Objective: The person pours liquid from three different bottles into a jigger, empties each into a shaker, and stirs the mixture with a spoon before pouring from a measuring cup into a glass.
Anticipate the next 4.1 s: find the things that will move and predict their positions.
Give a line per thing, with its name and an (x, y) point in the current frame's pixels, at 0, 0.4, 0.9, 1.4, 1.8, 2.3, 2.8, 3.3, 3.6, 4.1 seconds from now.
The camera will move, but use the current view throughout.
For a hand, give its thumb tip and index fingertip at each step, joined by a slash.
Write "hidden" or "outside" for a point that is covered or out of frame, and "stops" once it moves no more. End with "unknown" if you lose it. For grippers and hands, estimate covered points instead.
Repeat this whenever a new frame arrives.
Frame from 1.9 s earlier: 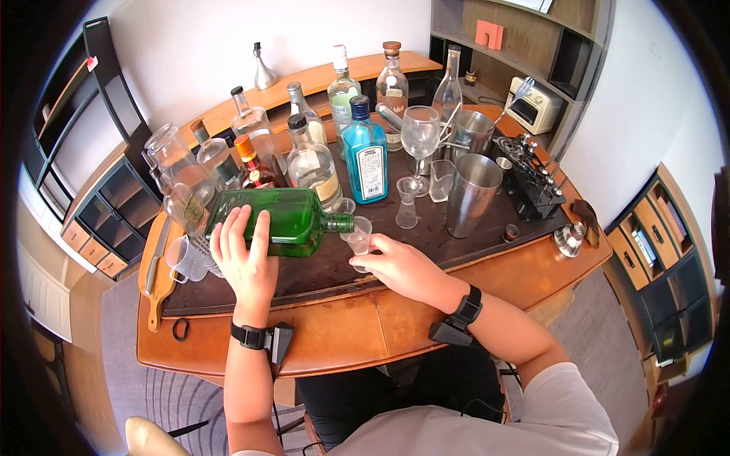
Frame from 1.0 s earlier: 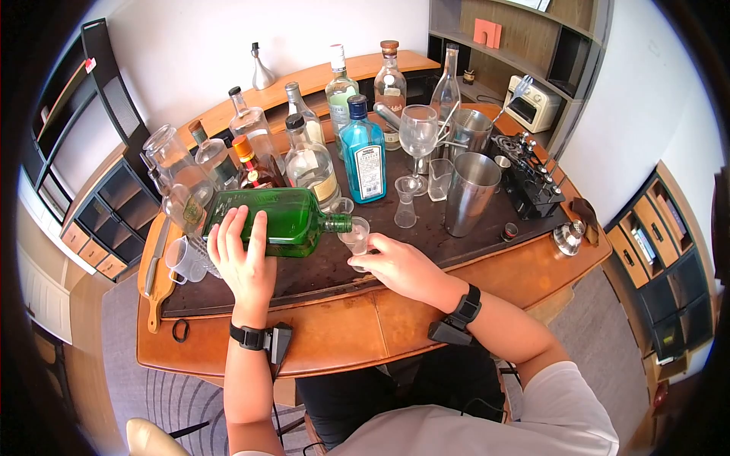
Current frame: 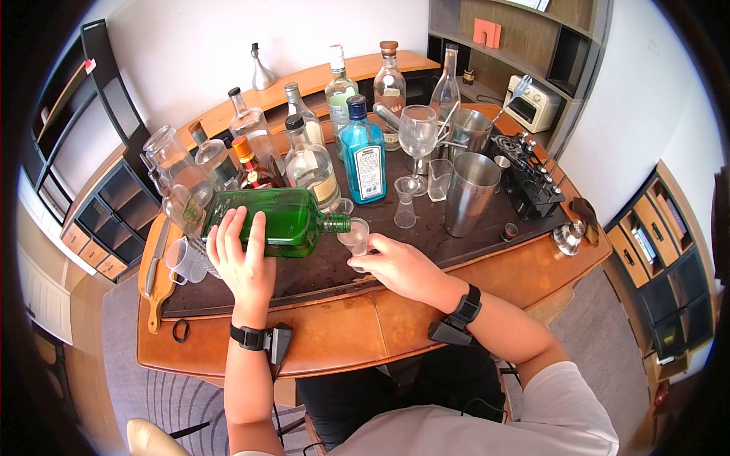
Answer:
green square liquor bottle: (274, 222) (277, 222) (285, 221) (289, 220) (289, 219) (290, 220) (292, 219) (291, 221) (286, 222) (277, 223)
clear plastic jigger: (357, 242) (358, 241) (359, 238) (369, 224) (421, 194) (460, 175) (478, 154) (366, 234) (357, 238) (354, 242)
left hand: (256, 238)/(260, 212) (261, 241)/(261, 212) (271, 241)/(259, 210) (281, 239)/(259, 212) (280, 242)/(260, 213) (278, 244)/(260, 212) (280, 243)/(261, 213) (278, 243)/(263, 213) (269, 244)/(260, 213) (262, 242)/(263, 213)
right hand: (368, 273)/(355, 265) (371, 271)/(354, 264) (373, 269)/(357, 260) (380, 257)/(364, 247) (417, 232)/(405, 215) (450, 200)/(440, 176) (497, 159)/(482, 139) (379, 266)/(365, 258) (371, 269)/(357, 261) (372, 274)/(354, 265)

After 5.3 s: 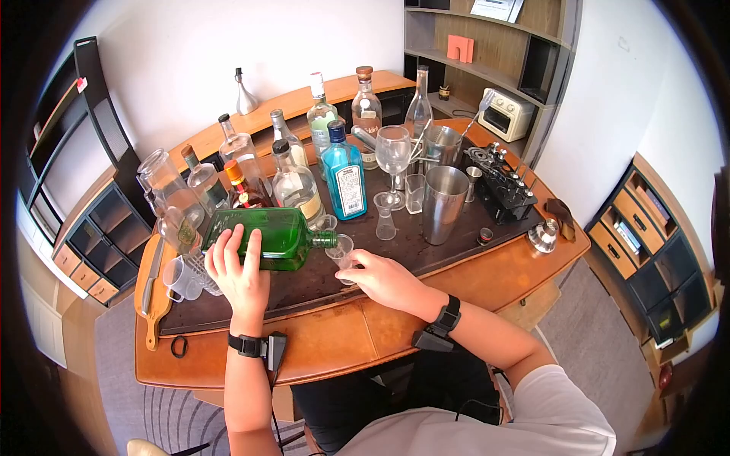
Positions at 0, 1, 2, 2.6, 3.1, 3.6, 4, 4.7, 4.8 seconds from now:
green square liquor bottle: (265, 238) (264, 238) (264, 238) (267, 238) (281, 237) stops
clear plastic jigger: (341, 255) (343, 257) (344, 258) (344, 258) (345, 252) (384, 209) (426, 182) (450, 156) (451, 156)
left hand: (251, 256)/(254, 231) (252, 254)/(254, 231) (248, 255)/(255, 230) (251, 256)/(255, 230) (268, 256)/(255, 229) (273, 259)/(254, 230) stops
right hand: (353, 283)/(342, 277) (355, 283)/(344, 277) (356, 283)/(344, 278) (356, 283)/(345, 278) (359, 281)/(345, 275) (387, 241)/(373, 230) (429, 197)/(416, 177) (477, 166)/(458, 158) (476, 168)/(456, 160)

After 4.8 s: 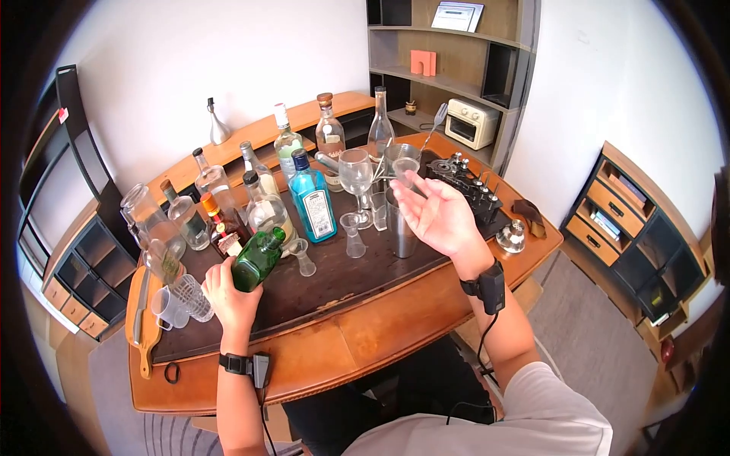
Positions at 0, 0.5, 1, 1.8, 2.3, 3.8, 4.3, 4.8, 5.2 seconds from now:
clear plastic jigger: (406, 172) (410, 175) (410, 178) (411, 179) (332, 244) (297, 261) (297, 261) hidden hidden
dark bottle cap with orange top: (452, 243) (452, 243) (452, 243) (452, 243) (452, 243) (369, 271) (249, 212) (268, 237) (262, 245)
right hand: (429, 181)/(411, 176) (431, 184)/(415, 178) (430, 188)/(414, 180) (432, 189)/(414, 180) (349, 271)/(334, 248) (368, 277)/(357, 266) (248, 226)/(257, 214) (269, 246)/(271, 228) (262, 254)/(264, 236)

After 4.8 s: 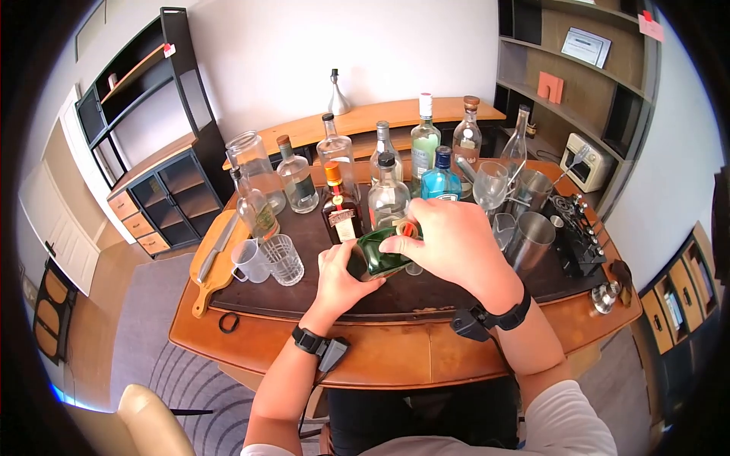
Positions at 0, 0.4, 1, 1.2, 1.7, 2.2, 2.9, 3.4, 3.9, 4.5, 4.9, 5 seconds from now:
green square liquor bottle: (380, 253) (374, 254) (370, 253) (363, 255) (360, 259) (359, 248) (274, 182) (291, 197) (292, 198) (296, 205) stops
dark bottle cap with orange top: (406, 230) (398, 236) (393, 232) (388, 237) (385, 229) (382, 220) (256, 135) (275, 159) (278, 166) stops
steel shaker tin: (529, 242) (529, 242) (529, 242) (529, 242) (529, 242) (529, 242) (529, 242) (529, 242) (529, 242) (529, 242) (539, 231) (535, 228)
left hand: (379, 279)/(360, 241) (379, 280)/(361, 241) (378, 278)/(364, 242) (379, 279)/(364, 244) (377, 281)/(365, 244) (376, 272)/(353, 237) (285, 188)/(269, 175) (303, 204)/(277, 202) (306, 207)/(267, 204) (511, 294)/(513, 266) (539, 265)/(527, 231) (530, 270)/(520, 237)
right hand: (406, 241)/(412, 222) (395, 246)/(402, 228) (384, 242)/(398, 227) (376, 238)/(388, 225) (373, 241)/(383, 233) (382, 226)/(392, 181) (424, 220)/(438, 204) (418, 241)/(431, 221) (412, 247)/(424, 225) (477, 242)/(482, 211) (516, 216)/(521, 195) (513, 217)/(516, 194)

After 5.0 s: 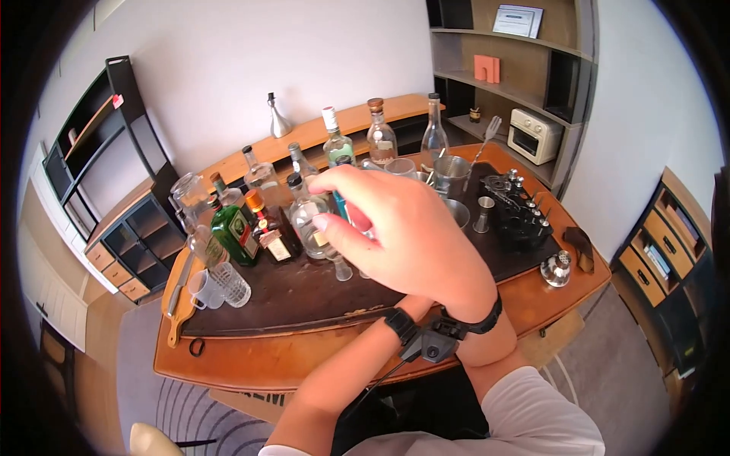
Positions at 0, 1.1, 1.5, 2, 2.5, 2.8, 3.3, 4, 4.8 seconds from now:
steel shaker tin: (456, 214) (272, 250) (276, 251) (278, 252) (289, 256) (298, 262) (311, 273) stops
long bar spoon with fork end: (474, 158) (473, 159) (472, 159) (457, 139) (333, 200) (334, 246) (340, 267) (347, 261) (350, 255)
left hand: (455, 258)/(438, 227) (290, 271)/(268, 252) (291, 274)/(268, 251) (294, 276)/(273, 254) (299, 285)/(275, 249) (300, 290)/(277, 248) (304, 297)/(291, 254) (308, 300)/(294, 255) (310, 303)/(294, 256)
right hand: (326, 221)/(329, 198) (466, 132)/(473, 135) (473, 144)/(477, 151) (463, 96)/(466, 106) (363, 165)/(353, 175) (342, 237)/(335, 242) (342, 267)/(338, 267) (343, 263)/(338, 263) (352, 252)/(349, 255)

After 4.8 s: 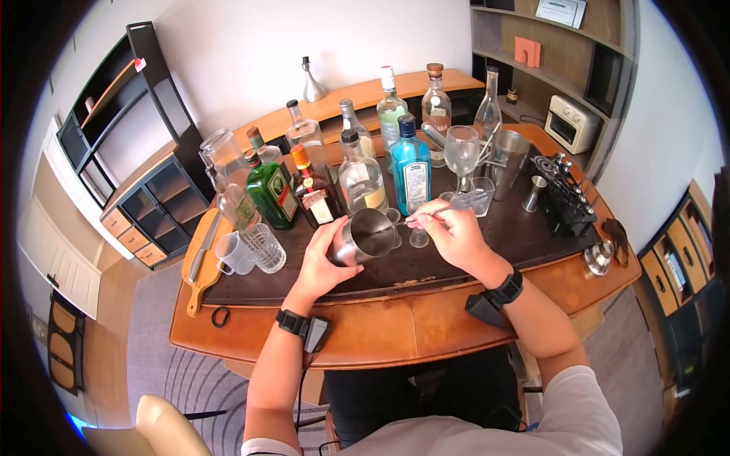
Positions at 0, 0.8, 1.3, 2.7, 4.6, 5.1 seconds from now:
right hand: (420, 217)/(414, 220) (413, 221)/(408, 225) (410, 225)/(404, 227) stops

